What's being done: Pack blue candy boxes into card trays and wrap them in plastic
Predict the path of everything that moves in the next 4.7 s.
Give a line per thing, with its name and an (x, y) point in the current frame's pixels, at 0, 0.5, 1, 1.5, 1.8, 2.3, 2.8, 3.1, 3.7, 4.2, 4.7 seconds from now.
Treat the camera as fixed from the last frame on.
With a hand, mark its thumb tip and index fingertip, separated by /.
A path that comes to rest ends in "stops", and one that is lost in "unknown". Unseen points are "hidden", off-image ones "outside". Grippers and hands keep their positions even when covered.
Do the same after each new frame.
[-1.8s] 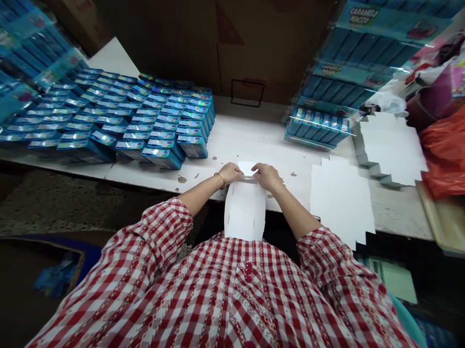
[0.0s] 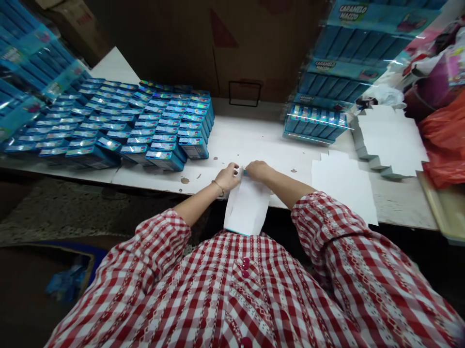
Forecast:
white and blue card tray: (246, 203) (250, 175) (252, 174) (264, 185) (270, 180) (273, 179) (257, 180) (252, 182) (240, 171) stops
four blue candy boxes: (193, 138) (193, 138) (193, 138) (193, 138) (193, 138) (193, 138) (193, 138) (193, 138) (193, 138) (205, 134) (208, 137)
left hand: (239, 180)/(240, 168) (244, 195)/(248, 179) (243, 188)/(241, 184) (250, 193)/(257, 185) (259, 180)/(256, 179) (256, 184)/(253, 185) (242, 182)/(235, 176) (234, 176)/(234, 175) (202, 162)/(201, 157) (191, 144)/(187, 134) unknown
right hand: (255, 177)/(250, 175) (274, 172)/(277, 172) (260, 190)/(258, 185) (272, 171)/(267, 174) (281, 186)/(276, 175) (274, 191)/(279, 190) (265, 187)/(265, 178) (258, 167)/(256, 168) (192, 151)/(189, 125) (207, 152)/(195, 128) (219, 120)/(213, 118)

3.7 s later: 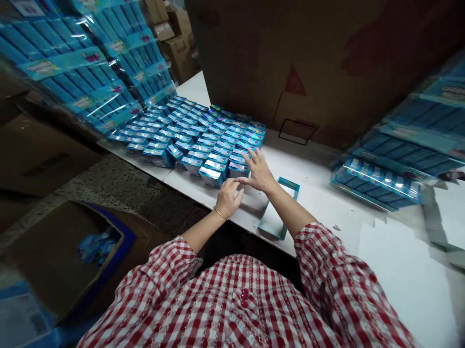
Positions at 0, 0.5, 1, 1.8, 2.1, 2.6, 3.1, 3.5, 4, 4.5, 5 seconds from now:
white and blue card tray: (275, 217) (275, 217) (275, 217) (275, 217) (275, 217) (275, 217) (275, 217) (271, 226) (274, 229) (272, 218) (282, 207)
four blue candy boxes: (240, 161) (252, 164) (255, 168) (298, 192) (290, 191) stops
two blue candy boxes: (212, 174) (212, 174) (212, 174) (212, 174) (212, 174) (209, 174) (221, 190) (281, 219) (278, 218) (280, 211) (278, 209)
left hand: (244, 192)/(244, 187) (239, 173)/(237, 162) unknown
right hand: (237, 178)/(242, 154) (250, 182)/(245, 157) (273, 158)/(264, 153) (324, 192)/(316, 179) (286, 190)/(294, 173) (199, 180)/(209, 159) (219, 203)/(218, 181) (280, 230)/(285, 207) (275, 233)/(278, 214) (276, 230)/(279, 209) (249, 230)/(257, 197)

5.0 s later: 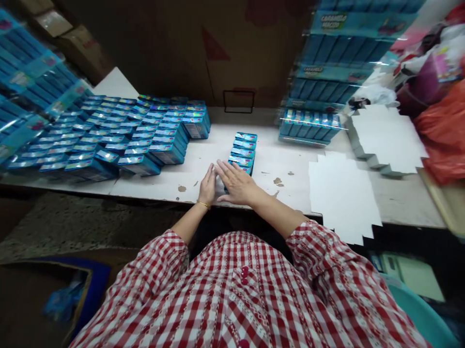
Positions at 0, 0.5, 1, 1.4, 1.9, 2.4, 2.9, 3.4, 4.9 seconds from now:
white and blue card tray: (240, 172) (246, 185) stops
two blue candy boxes: (238, 175) (242, 184) stops
clear plastic bag: hidden outside outside (384, 196) (289, 177) (233, 157) (232, 156) (227, 161) (236, 148)
clear plastic bag: hidden hidden hidden hidden hidden (290, 171) (301, 170) stops
left hand: (215, 172)/(215, 164) (240, 166)/(242, 165) (246, 167)/(246, 168) (278, 176)/(276, 165) (282, 166)/(281, 167) (226, 155)/(224, 152) (227, 165)/(223, 156) (228, 175)/(218, 157) (212, 150)/(211, 148)
right hand: (212, 201)/(209, 169) (431, 203)/(458, 203) (452, 219)/(453, 219) (381, 172)/(384, 176) (298, 149)/(307, 154) (295, 182)/(296, 180) (239, 174)/(236, 167) (234, 172)/(240, 175) (262, 145)/(262, 153)

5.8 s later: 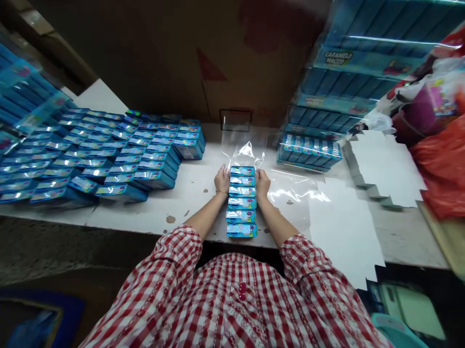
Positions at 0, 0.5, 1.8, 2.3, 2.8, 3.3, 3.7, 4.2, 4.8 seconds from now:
white and blue card tray: (242, 213) (234, 239) (236, 233) (234, 236) (236, 233) stops
four blue candy boxes: (243, 188) (235, 214) (238, 206) (237, 211) (239, 207) stops
two blue candy boxes: (241, 223) (233, 260) (234, 251) (233, 258) (234, 251) stops
clear plastic bag: (243, 150) (235, 170) (239, 167) (238, 165) (238, 167) (240, 167) (238, 168) (239, 171) (236, 175)
left hand: (227, 168)/(230, 169) (222, 191)/(220, 185) (225, 182)/(228, 183) (223, 190)/(225, 191) (221, 198)/(219, 195) (222, 198)/(219, 202) (224, 199)/(221, 203) (223, 205)/(221, 209) (219, 205)/(217, 210)
right hand: (256, 172)/(253, 173) (252, 191)/(256, 186) (256, 185)/(251, 188) (255, 192)/(250, 187) (255, 200)/(255, 196) (255, 202)/(257, 207) (257, 198)/(259, 204) (255, 206)/(256, 211) (253, 204)/(257, 213)

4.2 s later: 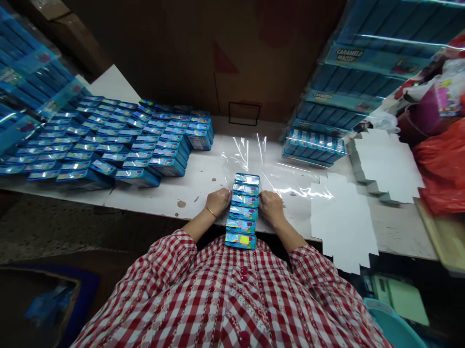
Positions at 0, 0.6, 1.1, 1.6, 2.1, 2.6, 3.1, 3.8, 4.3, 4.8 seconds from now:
white and blue card tray: (243, 217) (242, 215) (241, 215) (240, 213) (239, 216) (239, 216) (239, 218) (235, 193) stops
four blue candy boxes: (245, 195) (243, 193) (243, 193) (240, 190) (240, 193) (240, 193) (240, 195) (238, 172) stops
two blue candy boxes: (240, 234) (240, 231) (240, 231) (240, 228) (238, 232) (238, 233) (237, 236) (233, 202) stops
clear plastic bag: (246, 162) (245, 165) (244, 177) (241, 180) (241, 186) (241, 189) (241, 197) (236, 189) (235, 186) (236, 185)
left hand: (231, 193)/(228, 197) (228, 191)/(225, 196) (222, 203)/(220, 209) (223, 207)/(222, 207) (215, 221)/(217, 220) (220, 216)/(220, 218) (219, 238)/(219, 239) (216, 215)/(213, 209) (216, 214)/(215, 215) (214, 217)/(211, 217)
right hand: (260, 196)/(261, 200) (260, 192)/(263, 200) (258, 209)/(260, 216) (256, 214)/(257, 218) (254, 223)/(255, 225) (254, 225)/(256, 230) (254, 244)/(258, 251) (241, 237)/(241, 235) (229, 231)/(223, 226) (233, 231)/(231, 235)

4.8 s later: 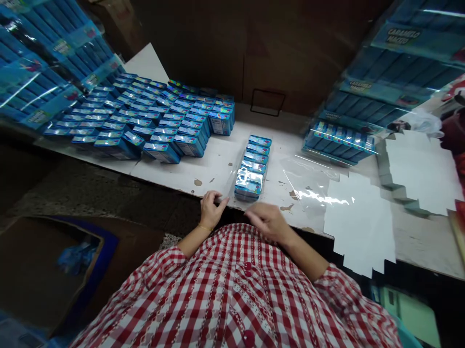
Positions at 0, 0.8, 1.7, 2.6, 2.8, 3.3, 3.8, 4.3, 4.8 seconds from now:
white and blue card tray: (252, 174) (245, 172) (349, 136) stops
four blue candy boxes: (256, 156) (256, 163) (376, 119) stops
two blue candy boxes: (248, 185) (225, 172) (339, 109) stops
clear plastic bag: (251, 171) (245, 167) (360, 121) stops
white card tray blank: (359, 221) (359, 221) (359, 221) (294, 189) (278, 180) (248, 185) (256, 182) stops
left hand: (229, 197)/(225, 198) (219, 158)/(215, 160) (310, 114)/(308, 110) (287, 206)/(291, 188) (237, 205)/(230, 186) (230, 216)/(235, 213) (235, 202)/(231, 203) (245, 204)/(242, 207) (250, 202)/(248, 204)
right hand: (249, 210)/(246, 214) (277, 149)/(282, 153) (390, 169)/(400, 161) unknown

